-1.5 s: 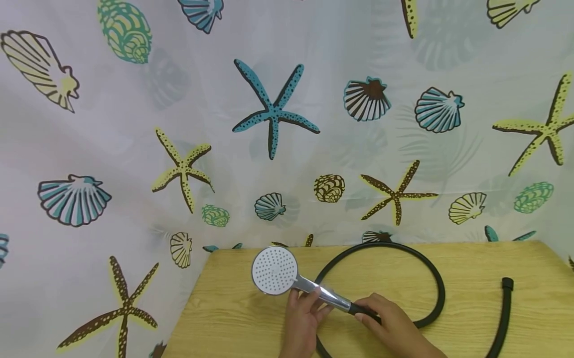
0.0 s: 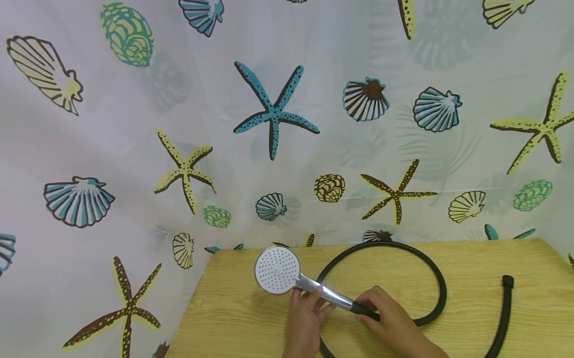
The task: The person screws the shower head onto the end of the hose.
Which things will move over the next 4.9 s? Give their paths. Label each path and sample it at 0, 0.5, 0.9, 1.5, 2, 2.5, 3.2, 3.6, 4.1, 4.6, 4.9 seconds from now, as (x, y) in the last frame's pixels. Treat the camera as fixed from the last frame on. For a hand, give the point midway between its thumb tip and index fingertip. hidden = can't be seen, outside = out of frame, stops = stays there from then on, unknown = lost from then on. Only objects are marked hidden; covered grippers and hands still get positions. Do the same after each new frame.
chrome shower head: (295, 279) (295, 279) (296, 278) (296, 279) (296, 280) (297, 277) (298, 273) (300, 270) (302, 269) (298, 270) (294, 268)

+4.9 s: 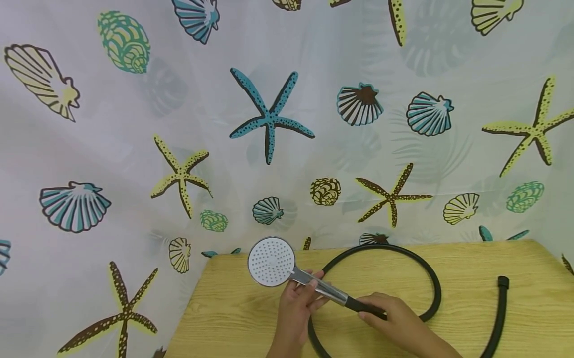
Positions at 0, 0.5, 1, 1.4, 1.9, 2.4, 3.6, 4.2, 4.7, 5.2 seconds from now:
chrome shower head: (291, 271) (286, 274) (282, 274) (281, 275) (279, 277) (278, 279) (273, 285) (270, 289) stops
left hand: (297, 266) (293, 267) (290, 266) (287, 267) (286, 268) (283, 269) (277, 275) (274, 280) stops
right hand: (333, 296) (339, 296) (339, 296) (337, 296) (335, 297) (338, 300) (347, 311) stops

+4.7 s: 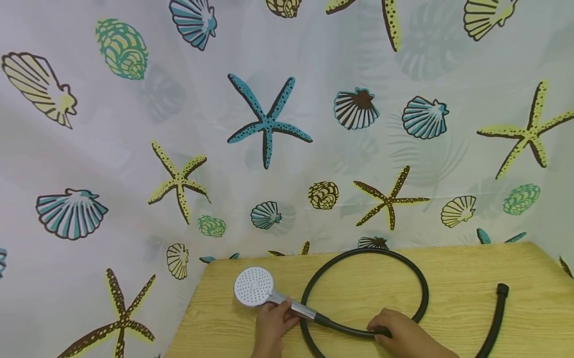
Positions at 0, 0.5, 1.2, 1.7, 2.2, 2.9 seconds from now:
left hand: (273, 286) (273, 287) (273, 292) (272, 294) (274, 292) (279, 296)

